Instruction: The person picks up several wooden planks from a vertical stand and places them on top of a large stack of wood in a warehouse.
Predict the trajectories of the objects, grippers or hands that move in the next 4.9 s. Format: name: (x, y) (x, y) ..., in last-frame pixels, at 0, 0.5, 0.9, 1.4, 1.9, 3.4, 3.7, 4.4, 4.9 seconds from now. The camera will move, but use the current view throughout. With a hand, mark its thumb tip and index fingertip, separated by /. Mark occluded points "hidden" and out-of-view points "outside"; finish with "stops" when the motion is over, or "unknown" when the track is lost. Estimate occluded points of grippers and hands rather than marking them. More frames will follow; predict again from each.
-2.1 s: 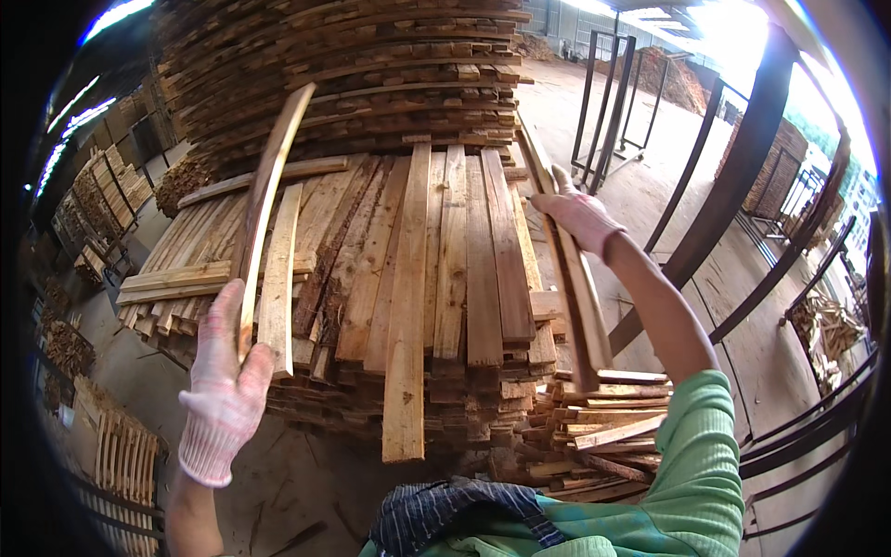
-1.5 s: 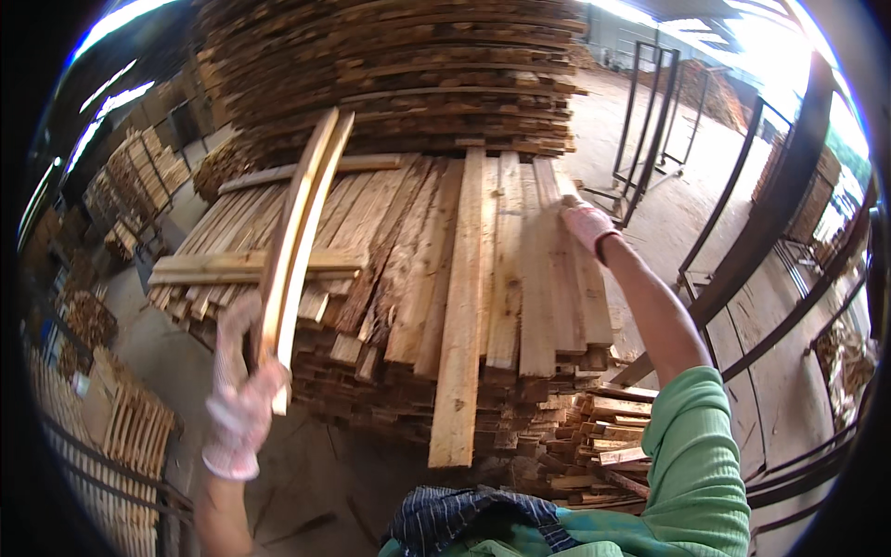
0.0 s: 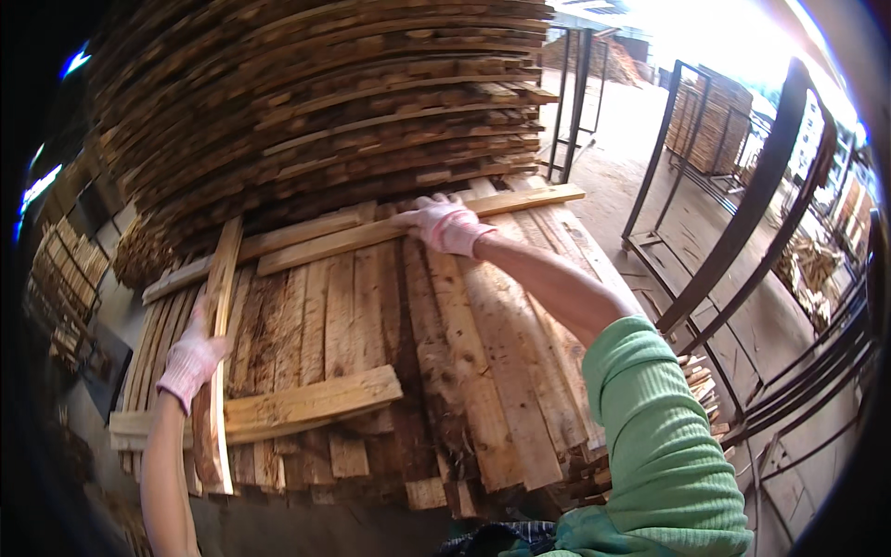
bark-edged wooden planks: (213, 348) (195, 308) hidden hidden hidden hidden hidden hidden hidden
long yellowish wooden plank: (425, 223) (418, 178) stops
left hand: (227, 346)/(202, 300) (208, 297)/(199, 253) unknown
right hand: (410, 231)/(393, 219) (398, 217)/(364, 202) (538, 512)/(556, 500) outside outside outside outside outside outside

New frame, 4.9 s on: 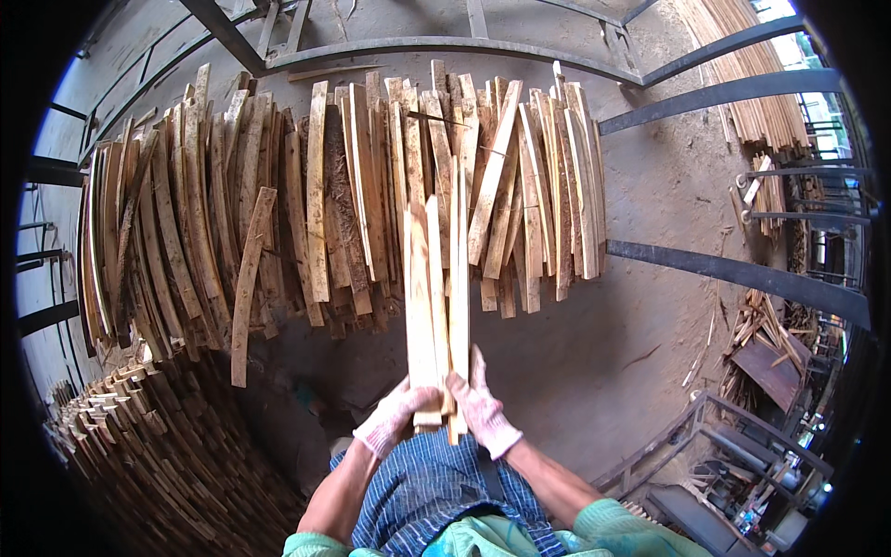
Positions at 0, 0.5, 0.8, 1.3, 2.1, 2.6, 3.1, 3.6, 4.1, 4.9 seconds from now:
small bundle of wooden planks: (425, 306) (428, 341) (367, 301) (364, 299) hidden hidden hidden hidden hidden hidden
small bundle of yellowish planks: (458, 299) (476, 319) (508, 171) (503, 167) hidden hidden hidden hidden hidden hidden
left hand: (435, 391)/(441, 379) (450, 425)/(438, 400) (407, 409)/(383, 377) (398, 402)/(374, 373) unknown
right hand: (450, 373)/(476, 344) (463, 403)/(490, 367) (481, 244)/(519, 227) (477, 237)/(515, 209) unknown

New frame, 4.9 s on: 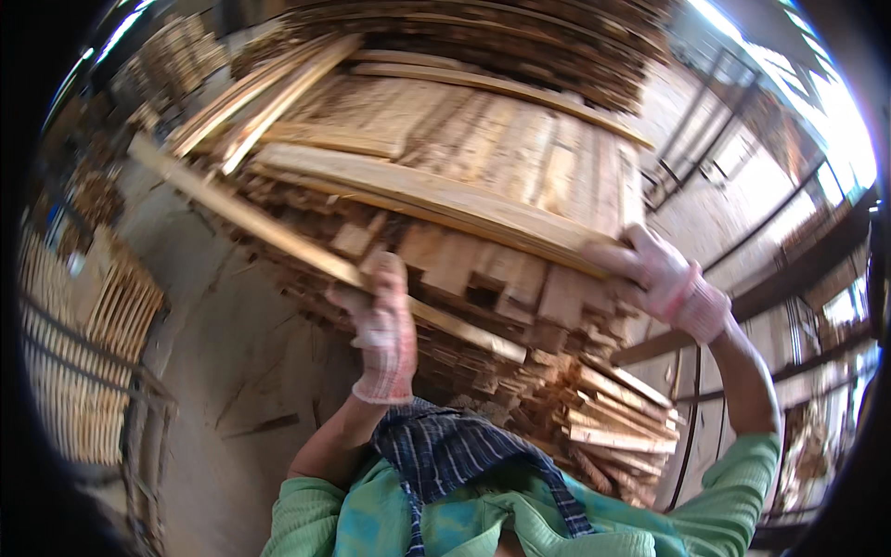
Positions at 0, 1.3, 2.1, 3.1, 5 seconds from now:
bark-edged wooden planks: (290, 100) (290, 100) (290, 100) (296, 112) (250, 101)
small bundle of wooden planks: (244, 91) (244, 91) (244, 91) (253, 102) (234, 128)
long light wooden plank: (327, 262) (506, 70) (521, 93) (482, 73) (482, 73)
left hand: (351, 290)/(373, 250) (568, 340)/(583, 329) (468, 282)/(488, 249) (242, 92)/(244, 81) (233, 101)/(243, 98)
right hand: (611, 291)/(588, 249) (503, 80)/(475, 57) (501, 97)/(485, 77) (303, 83)/(312, 67) (217, 92)/(228, 74)

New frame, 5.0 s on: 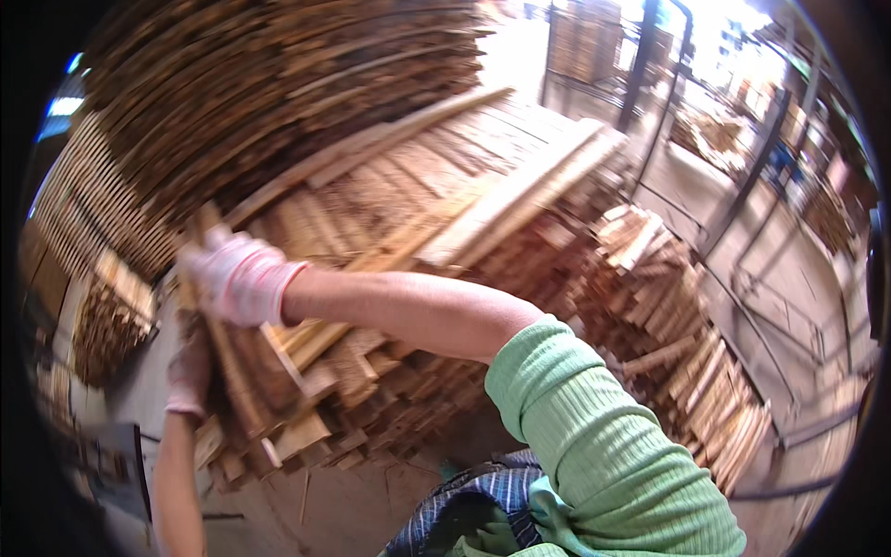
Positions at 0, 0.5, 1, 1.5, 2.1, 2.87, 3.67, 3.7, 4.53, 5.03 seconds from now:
small bundle of wooden planks: (220, 362) (207, 323) stops
small bundle of yellowish planks: (522, 195) (522, 195) (568, 158) (545, 138) hidden hidden hidden hidden hidden (390, 282)
large bundle of rough planks: hidden hidden hidden (699, 384) (699, 384) (699, 389) (692, 399) (692, 400) (734, 356) (697, 234)
left hand: (194, 331)/(198, 319) (553, 199)/(571, 182) (525, 160)/(528, 161) (518, 165)/(522, 149) (663, 398)/(652, 408) (692, 399)/(673, 404) (686, 408)/(668, 410) (686, 406)/(669, 410) (731, 381)/(708, 375) (738, 300)/(697, 273)
right hand: (209, 305)/(199, 274) (564, 358)/(552, 330) (668, 463)/(665, 456) (640, 408)/(634, 403) (681, 431)/(685, 433) (713, 409)/(697, 420) (704, 420)/(685, 427) (703, 418)/(685, 425) (752, 379)/(731, 380) (743, 253)/(717, 249)

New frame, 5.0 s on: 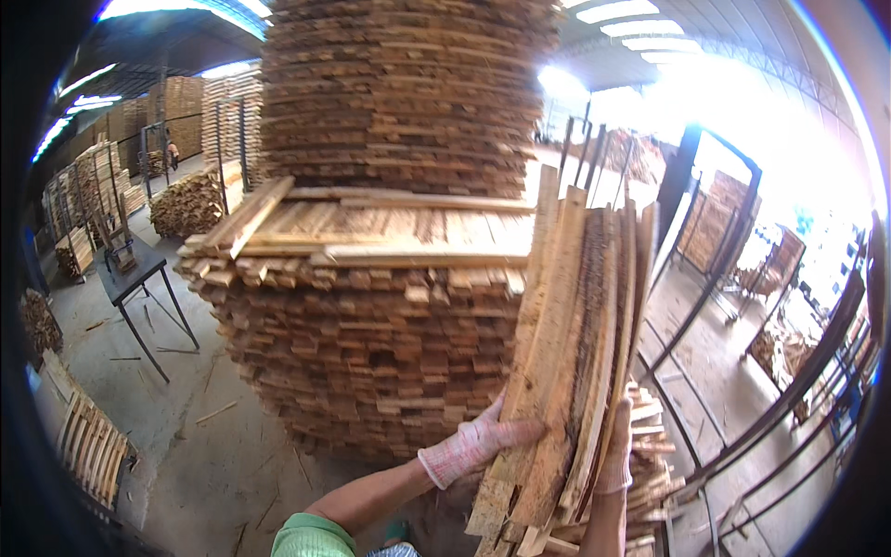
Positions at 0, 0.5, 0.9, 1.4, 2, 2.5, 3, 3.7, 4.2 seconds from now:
large bundle of rough planks: (571, 362) (459, 227) (438, 237) (426, 226) stops
long pale speckled plank: hidden (406, 205) (388, 223) (274, 232) (294, 252) (264, 256) (255, 233) (255, 233) (275, 245)
short thick tan plank: hidden (418, 196) (405, 206) (296, 227) (314, 240) (290, 241) (232, 230) (233, 229) (238, 224)
short tan plank: hidden hidden hidden hidden (342, 221) (295, 206) (295, 206) (295, 206) (338, 223)
narrow tan plank: hidden hidden hidden hidden (395, 242) (357, 201) (313, 199) (398, 190) (376, 229)
left hand: (541, 428)/(534, 392) (415, 212)/(418, 216) (399, 194)/(408, 199) (300, 221)/(291, 218) (306, 228)/(303, 215) (294, 228)/(299, 215) (239, 216)/(236, 211) (239, 212)/(241, 212) (307, 216)/(306, 212)
right hand: (622, 405)/(600, 394) (463, 236)/(466, 201) (462, 205)/(465, 214) (453, 167)/(462, 173) (354, 208)/(365, 205) (337, 180)/(339, 184) (287, 166)/(296, 169) (362, 168)/(377, 164) (356, 212)/(349, 211)

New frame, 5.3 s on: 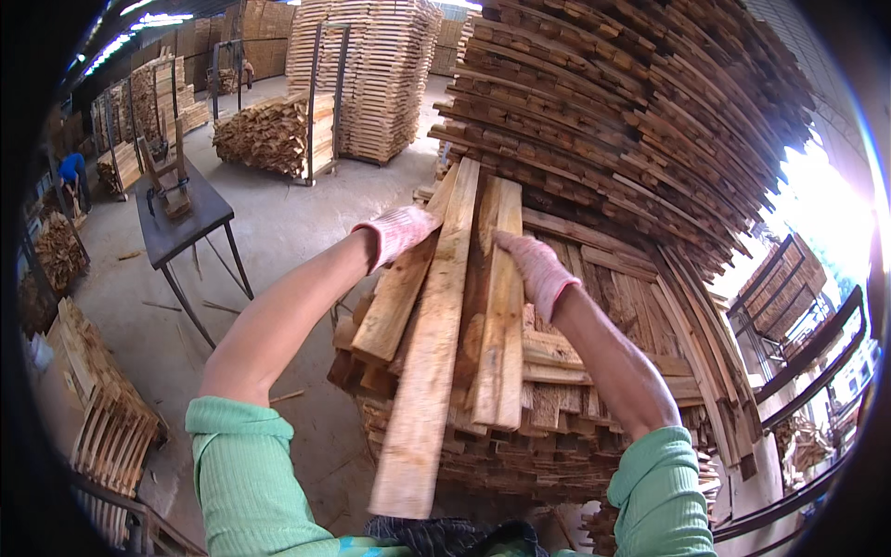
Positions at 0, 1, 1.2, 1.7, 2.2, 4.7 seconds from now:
large bundle of rough planks: (703, 348) (703, 348) (703, 348) (713, 376) (701, 382) (713, 348)
long pale speckled plank: (434, 327) (422, 292) (422, 292) (422, 292) (422, 292) (412, 309)
short thick tan plank: (406, 272) (361, 273) (411, 277) stops
short tan plank: (498, 306) (494, 275) stops
narrow tan plank: (510, 299) (559, 306) (720, 331) (711, 341) hidden hidden
left hand: (428, 236)/(433, 232) (399, 211)/(388, 204) (406, 157)/(405, 135) (692, 331)/(665, 320) (703, 318)/(668, 297) (473, 194)/(442, 207)
right hand: (497, 233)/(497, 248) (555, 246)/(552, 232) (691, 292)/(699, 264) (708, 326)/(695, 339) (721, 326)/(722, 317) (585, 260)/(591, 258)

